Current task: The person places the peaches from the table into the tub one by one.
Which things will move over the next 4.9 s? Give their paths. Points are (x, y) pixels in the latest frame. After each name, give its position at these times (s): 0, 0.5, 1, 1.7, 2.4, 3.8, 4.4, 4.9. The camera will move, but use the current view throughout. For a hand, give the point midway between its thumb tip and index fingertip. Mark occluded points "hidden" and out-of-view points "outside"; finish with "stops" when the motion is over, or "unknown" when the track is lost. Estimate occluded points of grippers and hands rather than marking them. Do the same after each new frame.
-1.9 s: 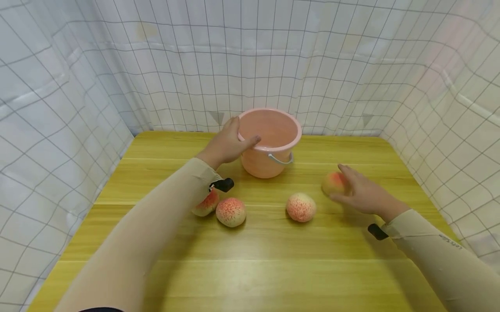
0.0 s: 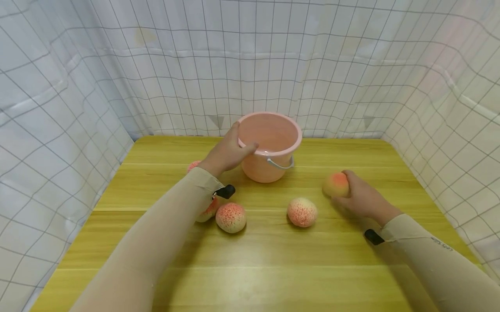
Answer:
smooth yellow peach with red blush: (336, 185) (338, 175) (333, 163) (327, 149) (317, 136) (282, 127) (277, 126) (277, 126)
right hand: (327, 186) (329, 175) (323, 164) (316, 151) (305, 138) (272, 129) (266, 129) (266, 128)

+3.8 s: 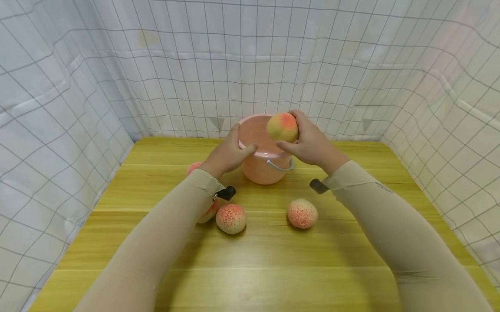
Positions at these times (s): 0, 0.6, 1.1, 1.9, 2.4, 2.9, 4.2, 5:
smooth yellow peach with red blush: (282, 128) (277, 128) (277, 128) (269, 150) stops
right hand: (272, 130) (266, 131) (266, 130) (272, 125) (275, 128) (281, 134) (296, 177) (293, 210)

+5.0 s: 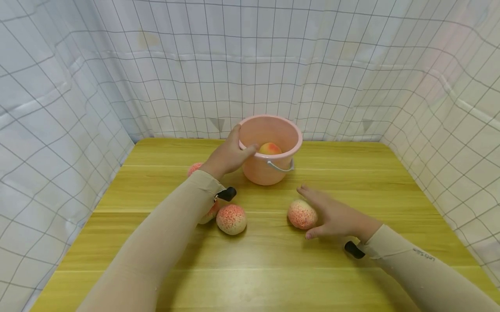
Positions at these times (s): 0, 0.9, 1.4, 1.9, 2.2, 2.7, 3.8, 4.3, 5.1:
cream peach with red speckles: (302, 214) (302, 214) (302, 214) (302, 214) (302, 214) (302, 213) (303, 206) (303, 198) (304, 184)
right hand: (293, 211) (291, 213) (291, 213) (291, 213) (291, 213) (291, 213) (292, 207) (292, 199) (292, 185)

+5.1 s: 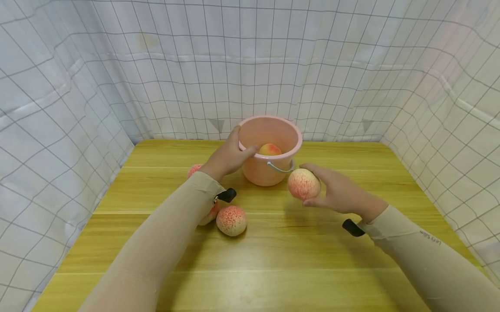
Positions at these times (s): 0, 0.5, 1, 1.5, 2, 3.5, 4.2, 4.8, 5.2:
cream peach with red speckles: (304, 185) (303, 172) (300, 158) (293, 146) (285, 137) (275, 131) (274, 131) (273, 131) (269, 149)
right hand: (292, 185) (290, 174) (288, 159) (280, 148) (272, 141) (262, 135) (260, 135) (260, 134) (262, 129)

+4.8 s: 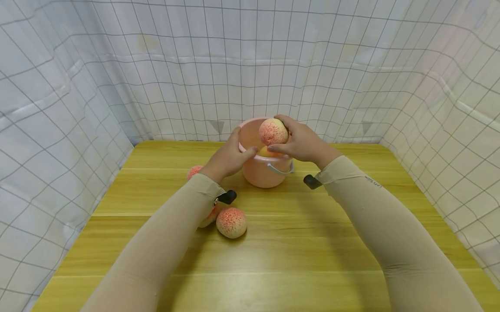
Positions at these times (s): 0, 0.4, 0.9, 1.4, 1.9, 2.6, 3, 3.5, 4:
cream peach with red speckles: (273, 133) (270, 150) hidden hidden hidden hidden hidden hidden hidden
left hand: (241, 136) (241, 136) (241, 136) (241, 136) (242, 136) (236, 135) (219, 145) (215, 181) (227, 213)
right hand: (260, 135) (263, 130) (267, 127) (277, 132) (280, 136) stops

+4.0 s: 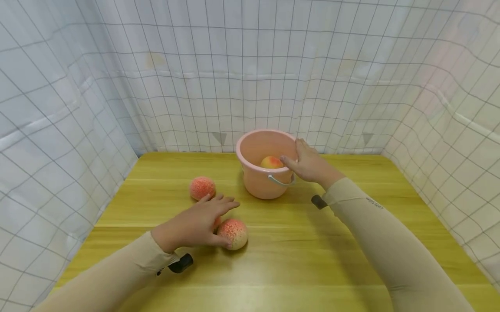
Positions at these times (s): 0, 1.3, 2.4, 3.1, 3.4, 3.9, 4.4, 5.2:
cream peach with red speckles: (233, 234) (233, 235) (235, 230) (237, 206) (238, 198) (240, 189) (242, 178) (249, 143)
left hand: (228, 223) (230, 237) (231, 231) (236, 208) (236, 199) (238, 191) (240, 181) (247, 143)

